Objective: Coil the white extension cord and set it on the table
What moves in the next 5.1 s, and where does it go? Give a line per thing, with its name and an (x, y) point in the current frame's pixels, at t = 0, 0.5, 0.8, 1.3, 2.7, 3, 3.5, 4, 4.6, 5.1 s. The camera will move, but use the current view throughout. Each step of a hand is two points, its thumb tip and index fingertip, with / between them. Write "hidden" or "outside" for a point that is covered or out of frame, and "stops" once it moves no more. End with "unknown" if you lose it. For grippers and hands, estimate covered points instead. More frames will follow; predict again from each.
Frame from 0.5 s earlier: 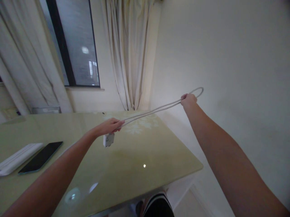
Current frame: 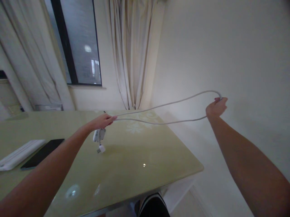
white extension cord: (152, 122) (146, 126) (128, 122) (122, 109) (126, 122) (122, 119) (119, 114) (119, 117) (123, 119) (124, 119)
left hand: (118, 118)/(108, 125) (117, 111)/(109, 120) (117, 106)/(109, 114) (115, 110)/(106, 118) (111, 105)/(106, 115) (131, 121)/(130, 113) (111, 106)/(109, 114) (117, 107)/(118, 116) (120, 106)/(117, 117) (120, 104)/(114, 116)

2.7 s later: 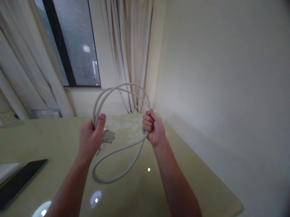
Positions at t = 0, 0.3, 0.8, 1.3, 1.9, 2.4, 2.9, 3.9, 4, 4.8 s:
white extension cord: (125, 145) (120, 137) (114, 133) (114, 139) (119, 140) (120, 143) (122, 137) (118, 145) (121, 140) (142, 142)
left hand: (105, 116)/(98, 131) (133, 136)/(131, 125) (103, 117)/(101, 130) (111, 120)/(114, 132) (117, 118)/(113, 135) (115, 116)/(107, 133) (134, 140)/(123, 152) (117, 121)/(113, 124) (120, 126)/(118, 127) (133, 137)/(131, 138)
right hand: (149, 107)/(151, 115) (146, 113)/(147, 124) (142, 109)/(144, 117) (149, 114)/(144, 125) (150, 109)/(144, 115) (145, 106)/(139, 116) (134, 121)/(128, 107) (129, 116)/(131, 122) (135, 111)/(134, 118) (146, 128)/(147, 130)

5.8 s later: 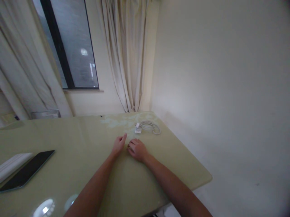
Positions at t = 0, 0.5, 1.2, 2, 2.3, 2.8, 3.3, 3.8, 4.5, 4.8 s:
white extension cord: (147, 127) (147, 127) (147, 127) (146, 129) (144, 132) (129, 123) (127, 122) (124, 126) (131, 127) (115, 124)
left hand: (128, 133)/(122, 142) (127, 135)/(121, 144) (126, 135)/(121, 144) (127, 139)/(121, 148) (130, 138)/(123, 147) (118, 135)/(117, 143) (124, 121)/(122, 121) (119, 118)/(119, 119) (102, 114)/(99, 115) (87, 114)/(83, 114)
right hand: (127, 150)/(128, 149) (129, 145)/(131, 144) (130, 144)/(130, 143) (151, 127)/(155, 124) (151, 126)/(153, 125) (129, 114)/(130, 115) (130, 110)/(130, 109) (130, 109)/(135, 114) (167, 103)/(162, 108) (128, 117)/(133, 119)

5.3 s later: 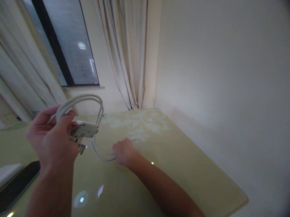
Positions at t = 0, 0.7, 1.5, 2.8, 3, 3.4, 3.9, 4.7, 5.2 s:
white extension cord: (96, 128) (121, 128) (136, 158) (122, 153) (122, 153) (127, 149) (131, 156) (132, 167) (130, 171)
left hand: (75, 110)/(66, 108) (98, 119)/(91, 121) (116, 128)/(116, 128) (102, 120)/(99, 114) (95, 117)/(93, 109) (106, 116)/(104, 109) (91, 113)/(93, 109) (119, 116)/(122, 112) (117, 121)/(126, 115)
right hand: (116, 157)/(116, 155) (151, 109)/(151, 113) (154, 103)/(148, 110) (142, 120)/(135, 120) (147, 125)/(142, 127) (114, 124)/(113, 130) (143, 104)/(137, 109) (119, 112)/(119, 127) (118, 118)/(117, 123)

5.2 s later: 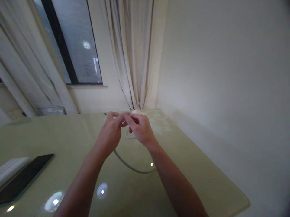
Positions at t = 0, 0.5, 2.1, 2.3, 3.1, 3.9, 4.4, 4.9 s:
white extension cord: (133, 169) (131, 138) (134, 142) (135, 138) (133, 137) (136, 125) (151, 124) (157, 134)
left hand: (122, 120)/(130, 114) (115, 120)/(121, 120) unknown
right hand: (123, 117)/(121, 122) (136, 121)/(135, 121) (185, 140)/(186, 145) (194, 137)/(192, 138) (152, 97)/(155, 103) (132, 64)/(128, 69) (174, 43)/(166, 51) (191, 57)/(188, 60)

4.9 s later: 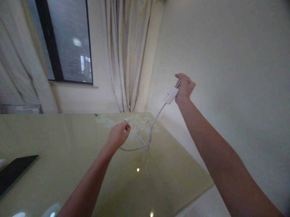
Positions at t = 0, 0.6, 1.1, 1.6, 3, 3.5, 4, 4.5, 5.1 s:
white extension cord: (150, 133) (130, 138) (136, 135) (135, 134) (127, 140) (125, 141) (130, 154) (143, 160) (134, 158)
left hand: (128, 129)/(130, 129) (100, 119)/(111, 110) (136, 124)/(133, 116) (137, 122)/(132, 117) (127, 116)/(122, 118) (120, 113)/(114, 119) (107, 108)/(109, 116) (105, 114)/(105, 119) (92, 113)/(95, 117)
right hand: (178, 75)/(175, 76) (137, 111)/(134, 117) (136, 109)/(130, 114) (138, 108)/(130, 114) (126, 125)/(126, 108) (124, 124)/(122, 125) (123, 135)/(119, 131) (162, 170)/(157, 169) (168, 137)/(161, 138)

